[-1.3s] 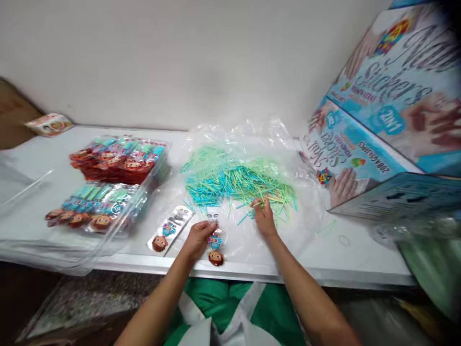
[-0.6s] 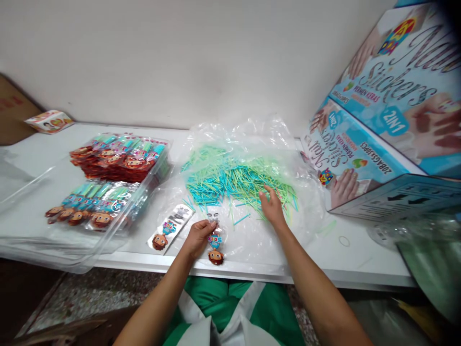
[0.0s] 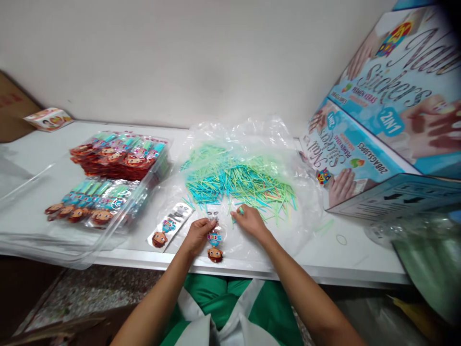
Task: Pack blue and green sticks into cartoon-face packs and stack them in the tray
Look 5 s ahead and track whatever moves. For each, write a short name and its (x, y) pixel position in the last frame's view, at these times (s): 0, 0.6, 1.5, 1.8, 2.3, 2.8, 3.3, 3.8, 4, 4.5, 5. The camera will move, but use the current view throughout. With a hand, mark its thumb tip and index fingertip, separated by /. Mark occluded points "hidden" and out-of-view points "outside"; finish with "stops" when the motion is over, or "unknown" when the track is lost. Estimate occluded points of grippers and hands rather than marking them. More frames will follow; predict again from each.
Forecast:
cartoon-face pack: (214, 235) (214, 236) (221, 237) (226, 231) (228, 241) (229, 251) (233, 249) (233, 248) (236, 248) stops
bunch of blue and green sticks: (240, 211) (253, 212) (251, 215) (245, 223) (243, 227) (240, 232) (237, 226) (234, 225) (236, 225) (237, 227) (238, 228)
left hand: (216, 223)/(215, 226) (216, 223)/(214, 227) (231, 227)/(225, 227) (234, 230)/(229, 232) (232, 232)/(240, 227) (240, 235)/(242, 237) (243, 232)/(243, 237) (241, 231)/(241, 235) (241, 229)/(242, 234) (241, 231)/(243, 238) (241, 230)/(242, 238)
right hand: (235, 213)/(240, 214) (252, 208)/(247, 211) (243, 217)/(236, 207) (247, 231)/(233, 210) (249, 237)/(234, 207) (238, 226)/(229, 209) (237, 204)/(232, 207) (242, 221)/(241, 225) (247, 223)/(245, 221) (242, 220)/(241, 220) (244, 219)/(239, 213)

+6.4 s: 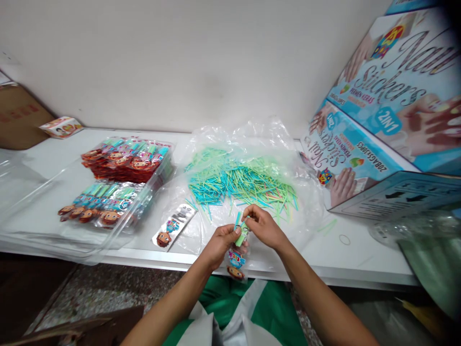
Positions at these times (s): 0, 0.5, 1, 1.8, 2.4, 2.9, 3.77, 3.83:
cartoon-face pack: (238, 252) (239, 250) (236, 244) (230, 230) (229, 230) (234, 228) (231, 223) (228, 223)
bunch of blue and green sticks: (241, 231) (242, 232) (240, 230) (232, 219) (230, 228) (234, 227) (231, 220) (229, 219)
left hand: (242, 229)/(244, 237) (242, 230)/(244, 238) (242, 229)/(243, 234) (231, 222)/(234, 222) (229, 228)/(230, 206) (223, 217)/(231, 207) (229, 226)/(234, 223) (225, 224)/(231, 222)
right hand: (246, 219)/(244, 217) (245, 215)/(242, 219) (243, 217)/(241, 220) (250, 212)/(249, 210) (241, 223)/(234, 221) (243, 219)/(238, 220) (248, 206)/(244, 207) (248, 205)/(244, 206)

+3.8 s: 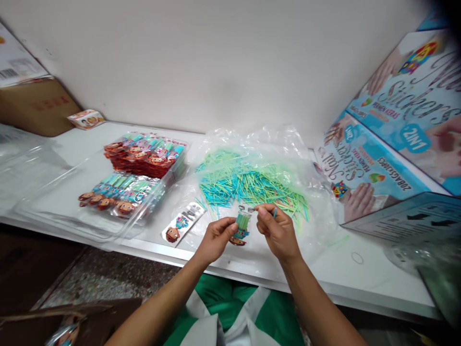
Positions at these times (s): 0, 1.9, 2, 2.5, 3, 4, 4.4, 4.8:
cartoon-face pack: (183, 223) (183, 223) (187, 219) (181, 218) (226, 232) (227, 239) stops
bunch of blue and green sticks: hidden hidden hidden hidden hidden (278, 215) (272, 208) (271, 206)
left hand: (238, 226)/(243, 225) (167, 217)/(169, 220) (191, 216)/(185, 212) (192, 203)/(186, 202) (234, 221)/(231, 224) (236, 227)/(233, 230) stops
right hand: (263, 210)/(258, 211) (257, 214)/(252, 217) (253, 218)/(248, 222) (269, 229)/(267, 233) (266, 218)/(273, 212) (273, 203)/(274, 209) (273, 205)/(272, 207) (267, 205)/(266, 206)

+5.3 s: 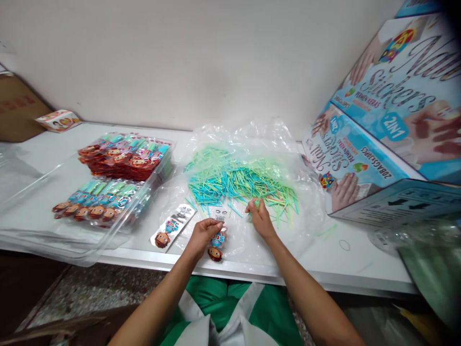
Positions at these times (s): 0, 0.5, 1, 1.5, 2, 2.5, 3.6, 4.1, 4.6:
cartoon-face pack: (218, 235) (225, 235) (226, 238) (224, 238) (223, 231) (223, 232) (222, 240) (223, 243) (220, 247)
bunch of blue and green sticks: (256, 205) (251, 212) (250, 212) (242, 214) (237, 224) stops
left hand: (224, 225)/(223, 225) (228, 227)/(227, 222) (229, 226)/(231, 224) (233, 229)/(231, 231) (231, 228)/(227, 235) (231, 231)/(228, 236) (233, 233)/(227, 238) (235, 237)/(232, 241) (235, 235)/(228, 240)
right hand: (254, 202)/(252, 205) (247, 213)/(246, 215) (247, 212)/(246, 215) (241, 218)/(234, 214) (237, 232)/(229, 214) (238, 233)/(230, 216) (238, 233)/(233, 227) (237, 226)/(243, 230) (240, 232)/(233, 222)

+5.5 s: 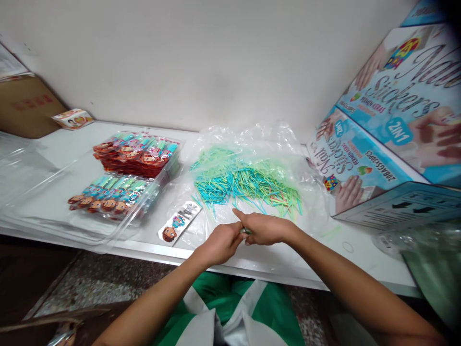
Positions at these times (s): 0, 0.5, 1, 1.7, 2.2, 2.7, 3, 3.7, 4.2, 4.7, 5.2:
cartoon-face pack: (232, 243) (236, 243) (237, 242) (238, 243) (239, 245) stops
bunch of blue and green sticks: (246, 231) (239, 219) (237, 219) (238, 220) (238, 220) (240, 221) (240, 221) (241, 225) stops
left hand: (245, 236)/(244, 239) (244, 226)/(244, 233) stops
right hand: (249, 245)/(234, 210) (241, 203)/(237, 207) (245, 216)/(242, 216) (245, 218)/(242, 215) (245, 218)/(242, 215) (247, 219)/(244, 216) (245, 217)/(243, 219) (244, 218)/(242, 217) (247, 220)/(244, 215) (244, 218)/(242, 223) (246, 212)/(243, 217)

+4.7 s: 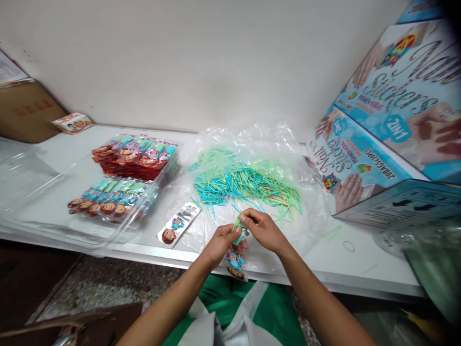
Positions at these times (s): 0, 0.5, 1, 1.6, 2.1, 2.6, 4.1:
cartoon-face pack: (237, 252) (236, 249) (236, 245) (231, 229) (228, 224) (180, 204) hidden
bunch of blue and green sticks: (239, 227) (241, 226) (241, 222) (231, 223) (228, 223) (180, 195) hidden
left hand: (242, 228)/(246, 237) (242, 228)/(246, 235) (241, 227)/(245, 231) (233, 226)/(238, 217) (233, 234)/(229, 210) (176, 200)/(176, 192) (183, 204)/(176, 200)
right hand: (243, 219)/(241, 224) (245, 212)/(241, 218) (252, 204)/(246, 202) (243, 220)/(241, 224) (244, 218)/(240, 217) (252, 207)/(249, 207) (251, 217)/(247, 220)

